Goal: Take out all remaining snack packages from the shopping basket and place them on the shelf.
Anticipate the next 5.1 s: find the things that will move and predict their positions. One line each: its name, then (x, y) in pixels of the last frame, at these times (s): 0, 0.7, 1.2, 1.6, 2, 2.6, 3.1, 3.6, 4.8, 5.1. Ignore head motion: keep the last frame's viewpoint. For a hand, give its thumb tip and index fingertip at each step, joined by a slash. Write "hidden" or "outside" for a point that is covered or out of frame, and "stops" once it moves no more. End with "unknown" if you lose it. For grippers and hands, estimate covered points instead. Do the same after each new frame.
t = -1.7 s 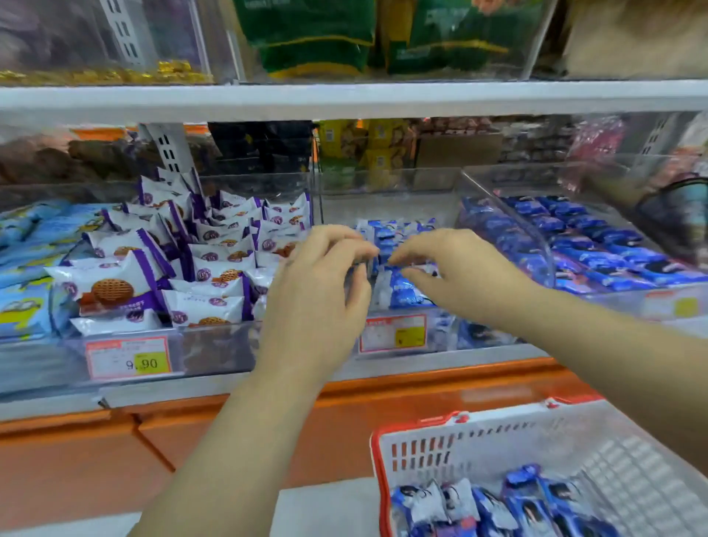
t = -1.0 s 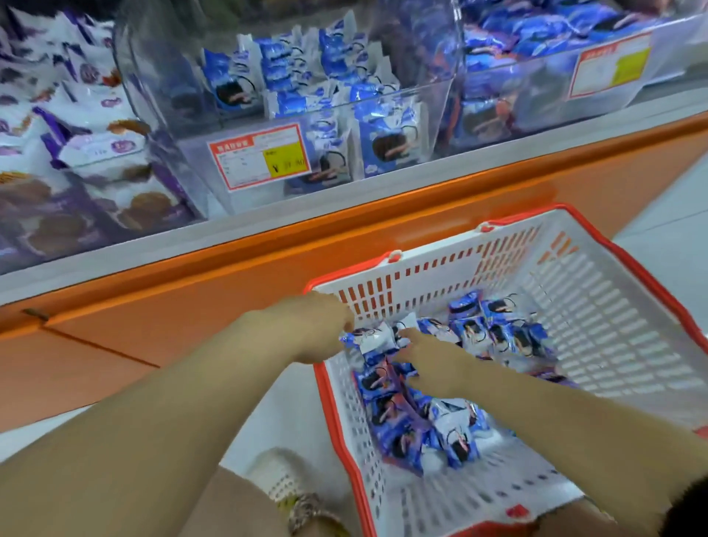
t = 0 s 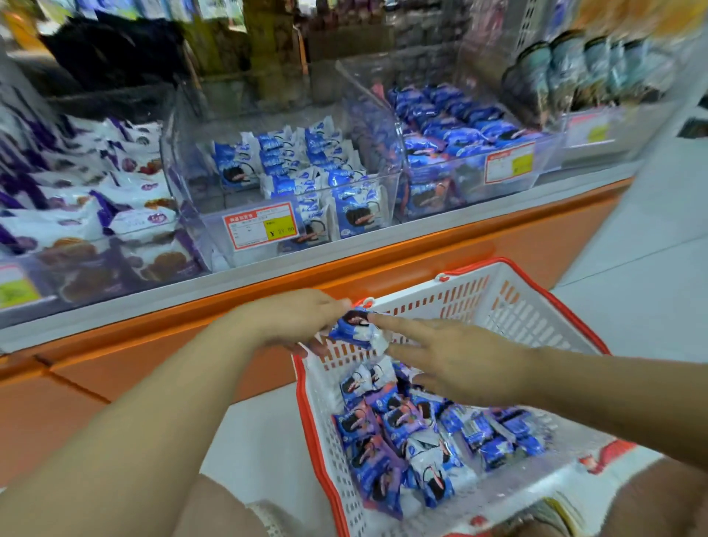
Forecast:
blue and white cookie packet: (354, 330) (286, 184) (242, 122) (243, 169) (240, 175) (240, 176) (240, 177) (240, 177) hidden hidden
blue and white cookie packet: (382, 372) (382, 372) (382, 372) (382, 372) (382, 372) (382, 372) (382, 372) (382, 372) (291, 163) (241, 151)
left hand: (355, 301)/(350, 319) (293, 195)/(277, 149) (179, 163)/(181, 139) (178, 160)/(183, 137) (179, 160)/(186, 140) (245, 175)/(261, 165) (334, 373)/(340, 350) (328, 371)/(330, 349) (280, 177)/(238, 113) (212, 165)/(183, 106)
right hand: (412, 384)/(384, 351) (291, 208)/(282, 173) (250, 141)/(258, 115) (249, 174)/(239, 157) (258, 169)/(243, 160) (313, 221)/(306, 218) (405, 378)/(402, 372) (393, 387)/(390, 381) (300, 163)/(299, 109) (238, 163)/(231, 142)

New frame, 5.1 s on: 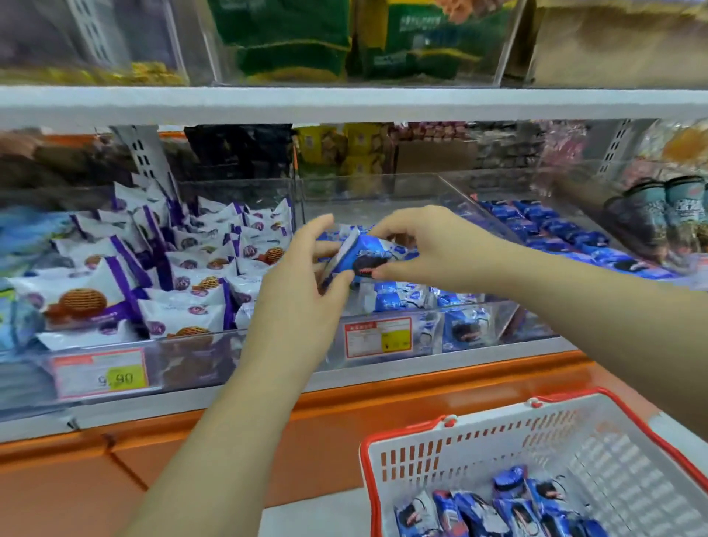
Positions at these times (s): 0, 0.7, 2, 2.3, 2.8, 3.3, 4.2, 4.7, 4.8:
blue and white cookie packet: (365, 257) (332, 265) (342, 281) (342, 281) (342, 281) (342, 281) hidden hidden hidden
blue and white cookie packet: outside outside outside outside outside (531, 499) (357, 249) (340, 267) (346, 275)
left hand: (347, 273)/(331, 217) (318, 268)/(322, 226) (423, 504)/(430, 467) (404, 518)/(408, 477) (414, 520)/(414, 481) (519, 456)/(517, 417) (347, 260)/(333, 199) (316, 263)/(314, 224) (317, 264)/(316, 224)
right hand: (368, 272)/(362, 250) (333, 279)/(338, 265) (506, 523)/(492, 510) outside outside (536, 485)/(546, 480) (363, 263)/(355, 238) (344, 278)/(358, 265) (344, 287)/(354, 274)

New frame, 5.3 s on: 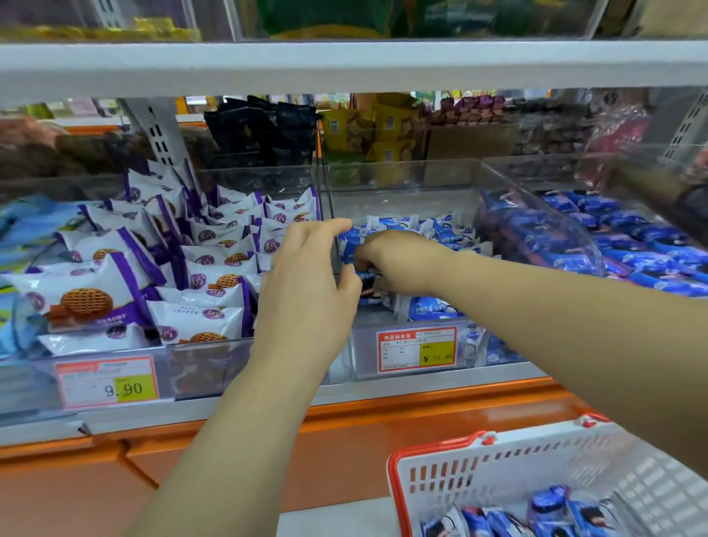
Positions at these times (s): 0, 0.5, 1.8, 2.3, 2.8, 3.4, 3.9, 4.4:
blue and white cookie packet: (506, 524) (506, 524) outside (536, 457) (470, 327) (383, 243) (371, 292) (374, 295)
left hand: (347, 261)/(350, 213) (481, 327)/(496, 307) (512, 509)/(505, 471) (540, 424)/(518, 419) (456, 296)/(462, 290) (349, 273)/(353, 240) (343, 275)/(354, 231) (346, 273)/(355, 232)
right hand: (374, 286)/(362, 268) (519, 391)/(510, 387) outside/(520, 518) outside/(606, 497) (561, 366)/(541, 295) (390, 264)/(394, 224) (368, 304)/(354, 277) (373, 289)/(364, 258)

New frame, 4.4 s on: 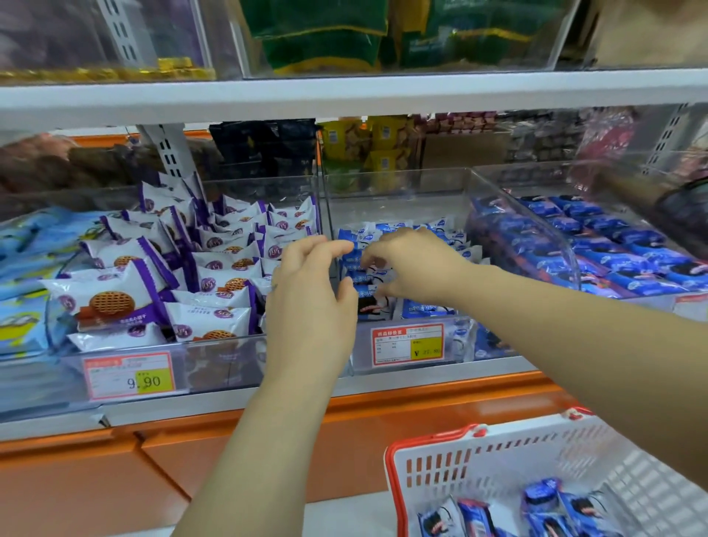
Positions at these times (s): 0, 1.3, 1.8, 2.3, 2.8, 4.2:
blue and white cookie packet: (441, 520) (441, 520) (484, 508) (520, 343) (379, 260) hidden
left hand: (343, 276)/(351, 238) (451, 492)/(463, 472) (481, 489)/(488, 454) (499, 344)/(490, 305) (394, 260)/(385, 223) (407, 304)/(424, 281)
right hand: (369, 291)/(360, 262) outside/(440, 528) (511, 508)/(499, 503) (560, 375)/(583, 359) (389, 275)/(369, 236) (487, 346)/(480, 340)

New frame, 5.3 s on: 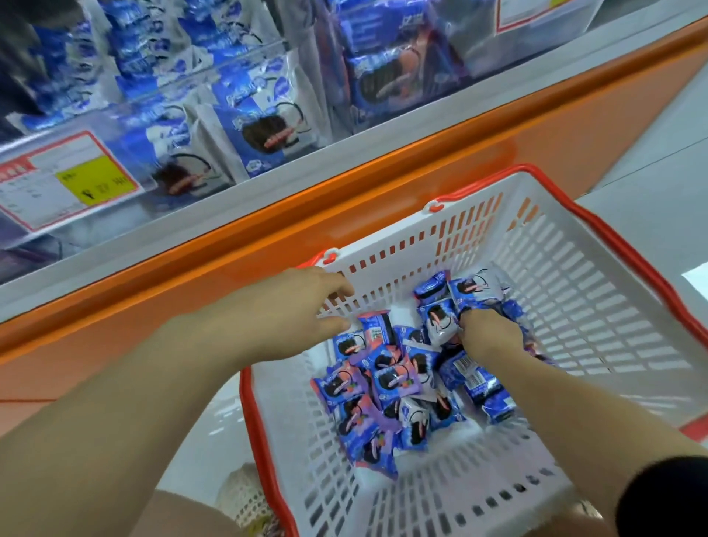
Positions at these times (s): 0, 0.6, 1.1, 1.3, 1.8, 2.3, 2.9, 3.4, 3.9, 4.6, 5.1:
blue and white cookie packet: (440, 321) (334, 304) (12, 209) outside outside (62, 142) (53, 157) (37, 151) outside hidden hidden
blue and white cookie packet: (477, 287) (477, 287) (477, 287) (477, 287) (477, 287) (477, 287) (477, 287) (477, 287) (477, 287) (466, 289) (449, 306)
left hand: (358, 319)/(359, 287) (306, 281)/(315, 233) outside outside outside outside outside outside (195, 205)/(235, 182) (356, 326)/(362, 298) (358, 312)/(365, 279)
right hand: (477, 336)/(471, 336) (362, 310)/(377, 321) (43, 135)/(57, 144) outside outside (96, 163)/(115, 136) (92, 166)/(89, 160) (97, 166)/(79, 144) (323, 222)/(315, 223) (490, 303)/(471, 274) (452, 333)/(459, 307)

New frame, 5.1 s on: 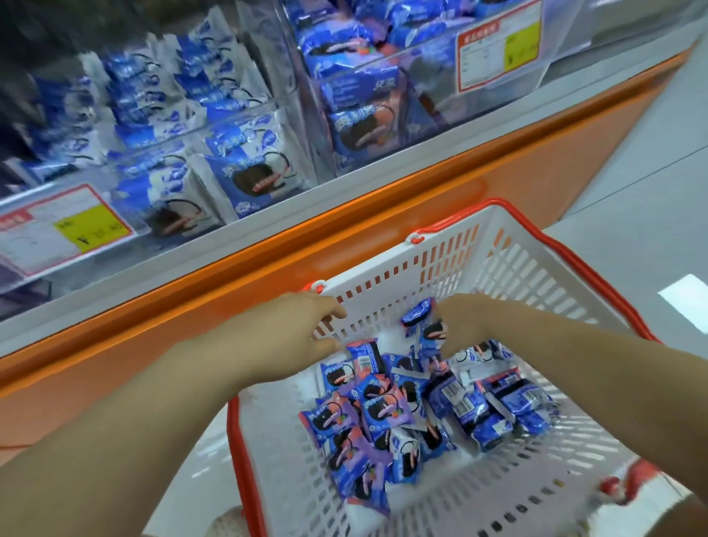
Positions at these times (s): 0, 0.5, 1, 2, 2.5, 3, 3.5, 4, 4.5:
blue and white cookie packet: (435, 332) (300, 271) outside (66, 164) (43, 200) (54, 205) (52, 208) (57, 206) (62, 204)
left hand: (345, 342)/(351, 309) (280, 289)/(280, 241) outside outside outside outside outside outside outside
right hand: (439, 359)/(445, 333) (290, 338)/(267, 246) outside (54, 183)/(64, 169) (46, 220)/(61, 220) (28, 221)/(56, 217) (29, 227)/(53, 235) (35, 216)/(61, 215) (91, 215)/(90, 215)

